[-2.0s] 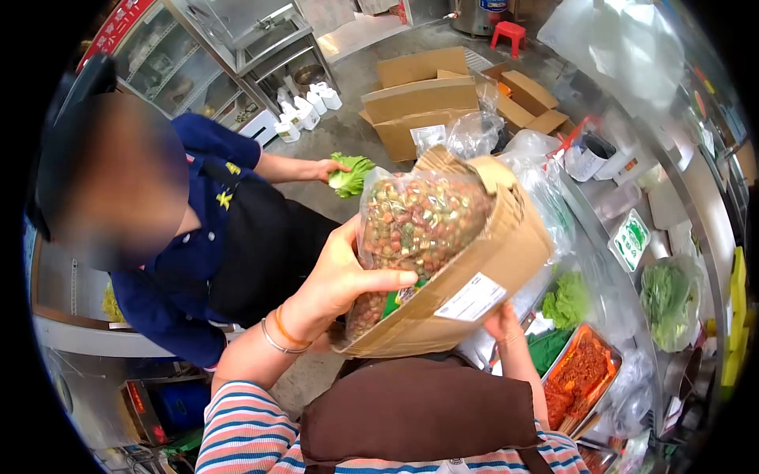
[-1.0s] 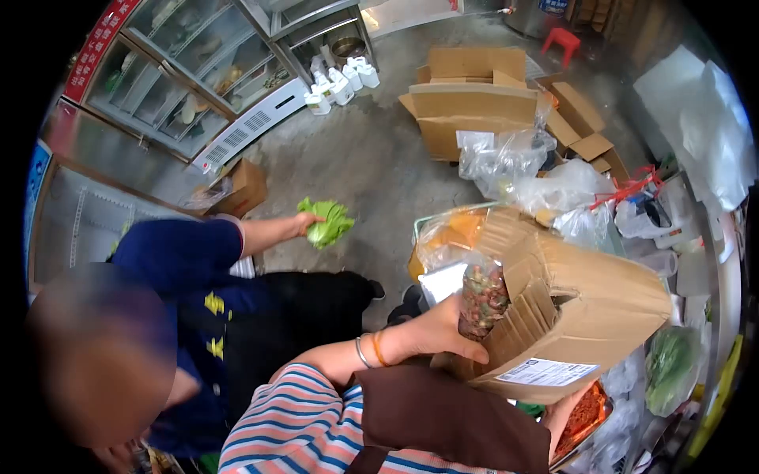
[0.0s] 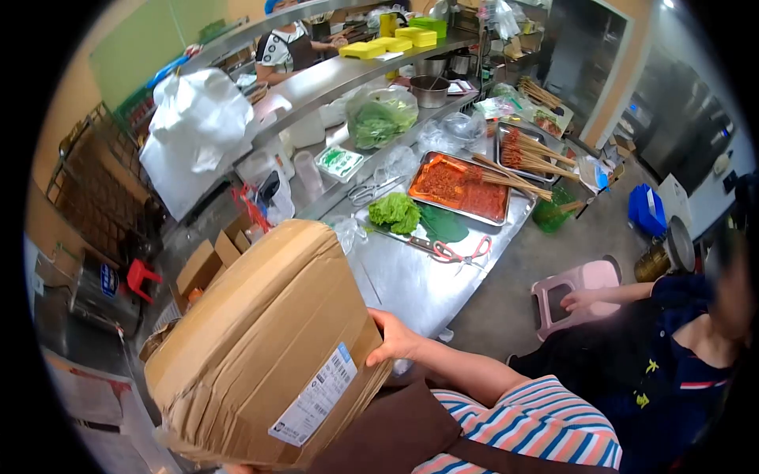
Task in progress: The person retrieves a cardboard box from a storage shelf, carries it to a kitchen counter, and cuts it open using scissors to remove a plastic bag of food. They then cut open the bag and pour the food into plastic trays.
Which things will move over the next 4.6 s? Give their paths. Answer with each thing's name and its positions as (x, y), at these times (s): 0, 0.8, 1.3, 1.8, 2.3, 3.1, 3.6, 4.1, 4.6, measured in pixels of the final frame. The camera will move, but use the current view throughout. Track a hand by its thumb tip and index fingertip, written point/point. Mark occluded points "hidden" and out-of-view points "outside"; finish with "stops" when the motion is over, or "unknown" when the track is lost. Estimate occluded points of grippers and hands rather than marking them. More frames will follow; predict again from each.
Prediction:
small cardboard box with shipping label: (270, 350) (259, 354) (146, 360) (197, 366) stops
clear bag of mixed beans: hidden outside outside outside (245, 465) (270, 425) (259, 425) (247, 454) outside
green cloth: (442, 223) (442, 223) (442, 223) (442, 223) (442, 223) (452, 275) (430, 277) (444, 269) (444, 269)
red-handled scissors: (460, 254) (460, 254) (460, 254) (460, 254) (460, 254) (468, 250) (403, 297) (348, 269) (317, 272)
left hand: (234, 457)/(218, 426) outside outside outside (246, 455)/(237, 446) (282, 411)/(270, 402) (262, 416)/(251, 407) outside/(241, 469) outside
right hand: (363, 365)/(342, 317) (299, 367)/(308, 352) (162, 372)/(156, 351) (211, 381)/(206, 369) (248, 359)/(244, 347) (452, 265)/(457, 258) (400, 303)/(411, 299) (346, 285)/(333, 275) (244, 463)/(232, 448)

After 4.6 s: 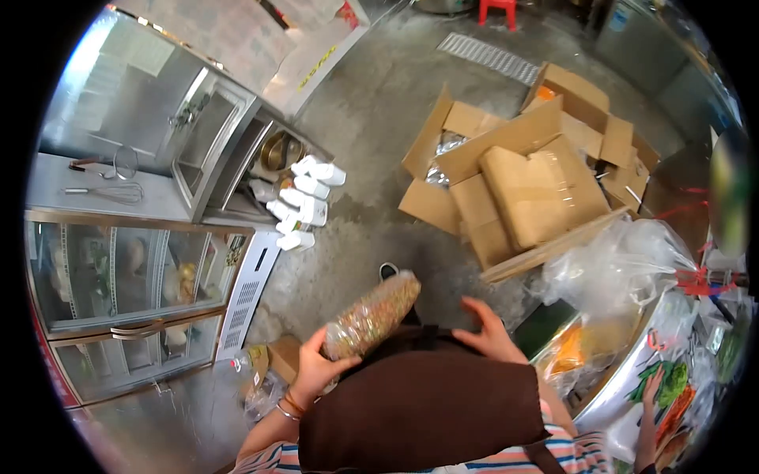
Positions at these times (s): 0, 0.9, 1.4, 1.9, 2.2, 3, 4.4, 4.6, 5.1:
clear bag of mixed beans: (371, 315) (300, 75) outside outside outside (659, 20) hidden hidden hidden
left hand: (359, 359)/(344, 328) (283, 83)/(288, 75) outside outside outside (650, 6)/(663, 17) unknown
right hand: (456, 335)/(465, 299) (323, 85)/(335, 69) outside outside outside (654, 19)/(664, 35) unknown

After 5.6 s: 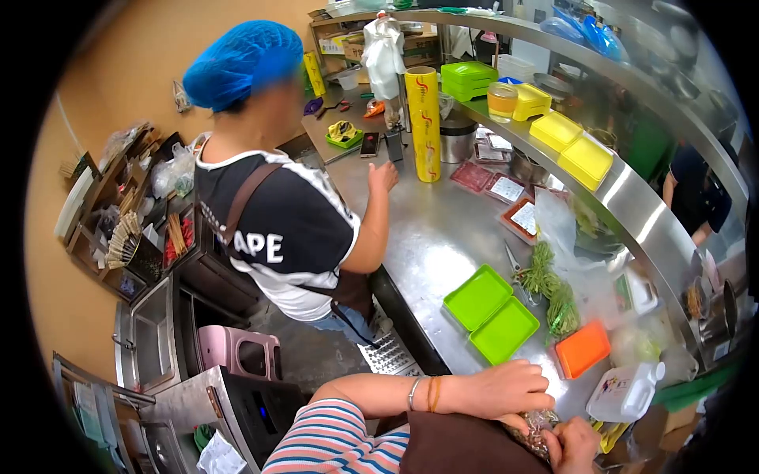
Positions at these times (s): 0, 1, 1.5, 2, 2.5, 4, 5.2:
clear bag of mixed beans: (536, 431) (561, 431) (556, 424) (489, 343) (451, 295) (365, 341) (475, 345)
green cloth with red loop: (700, 389) (700, 389) hidden (539, 467) (483, 397) (395, 294) (545, 437)
left hand: (528, 422)/(532, 406) (524, 447)/(562, 408) (519, 427)/(564, 393) (447, 342)/(498, 310) (407, 294)/(449, 256) (329, 356)/(346, 318) (421, 334)/(421, 333)

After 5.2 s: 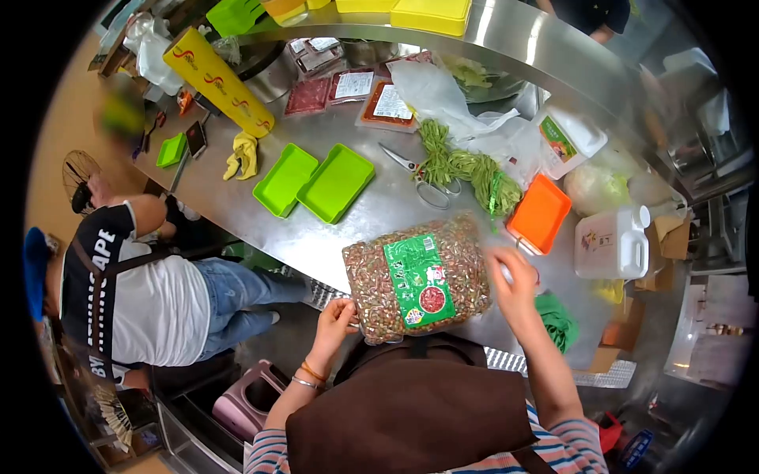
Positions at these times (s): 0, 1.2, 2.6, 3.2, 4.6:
clear bag of mixed beans: (417, 281) (430, 258) (423, 265) (377, 264) (386, 286)
silver scissors: (421, 175) (481, 336) (394, 357) (417, 378) (518, 298)
left hand: (356, 308)/(355, 304) (369, 291)/(365, 290) (377, 307)/(375, 314) (360, 280)/(369, 289) (453, 315)/(444, 307)
right hand: (490, 262)/(491, 252) (478, 363)/(471, 344) (381, 366)/(383, 362) (393, 407)/(404, 383) (481, 331)/(515, 291)

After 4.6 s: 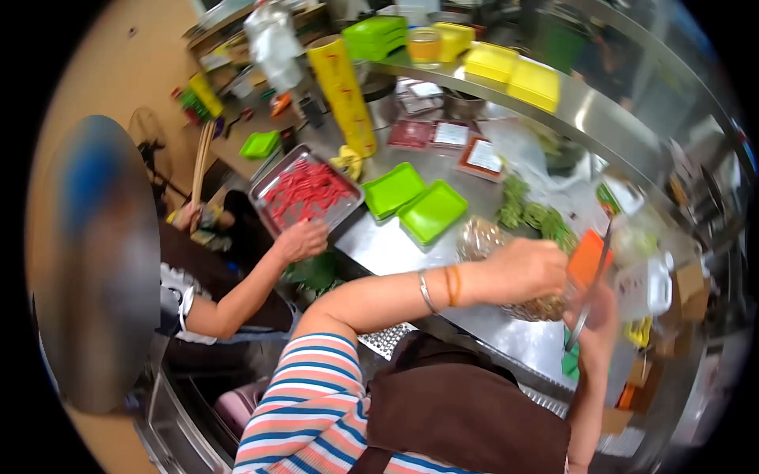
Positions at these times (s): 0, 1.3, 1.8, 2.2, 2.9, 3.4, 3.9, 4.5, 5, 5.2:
clear bag of mixed beans: (510, 270) (545, 275) (544, 273) (548, 275) (545, 280) (544, 280) (546, 281) (550, 282) (555, 278) (537, 273)
silver scissors: (591, 290) (570, 358) (574, 332) (580, 334) (588, 325) (587, 319) (585, 318) (575, 328) (552, 340) (552, 340)
left hand: (555, 293)/(551, 285) (588, 304)/(588, 301) (594, 288)/(593, 285) (598, 292)/(593, 293) (594, 296)/(591, 294) (595, 299)/(592, 297) (600, 291)/(595, 293) (590, 257)/(586, 266) (585, 247)/(582, 259) (583, 246)/(581, 257)
right hand: (566, 314)/(590, 283) (571, 373)/(598, 350) (574, 352)/(595, 325) (580, 358)/(595, 330) (601, 354)/(614, 329) (596, 351)/(612, 326) (604, 355)/(614, 325) (573, 349)/(590, 334) (561, 312)/(587, 280) (536, 299)/(556, 267)

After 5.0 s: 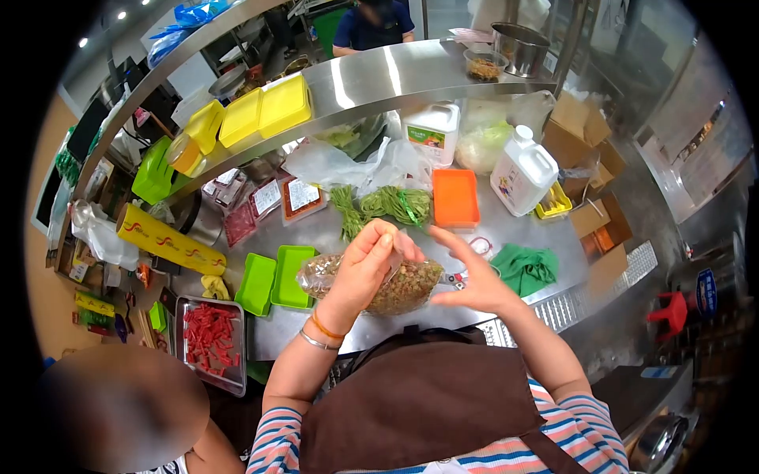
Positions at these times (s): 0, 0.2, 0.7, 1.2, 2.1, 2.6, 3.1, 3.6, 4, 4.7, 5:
clear bag of mixed beans: (379, 284) (372, 283) (370, 277) (369, 274) (363, 279) (376, 307) (379, 280) (281, 335) (267, 330) stops
left hand: (386, 232)/(394, 243) (384, 232)/(393, 241) (357, 222)/(365, 234) (392, 252)/(379, 233) (412, 296)/(411, 286) (288, 322)/(228, 298) (357, 319)/(349, 274) (274, 355)/(257, 334) (254, 335)/(241, 322) (250, 318)/(240, 318) (251, 317)/(243, 316)
right hand: (429, 290)/(434, 240) (400, 296)/(398, 253) (407, 283)/(404, 254) (434, 272)/(431, 266) (429, 265)/(435, 262) (414, 309)/(409, 268) (399, 312)/(403, 257) (308, 333)/(307, 322) (290, 327)/(295, 325) (289, 322)/(287, 339) (292, 326)/(285, 344)

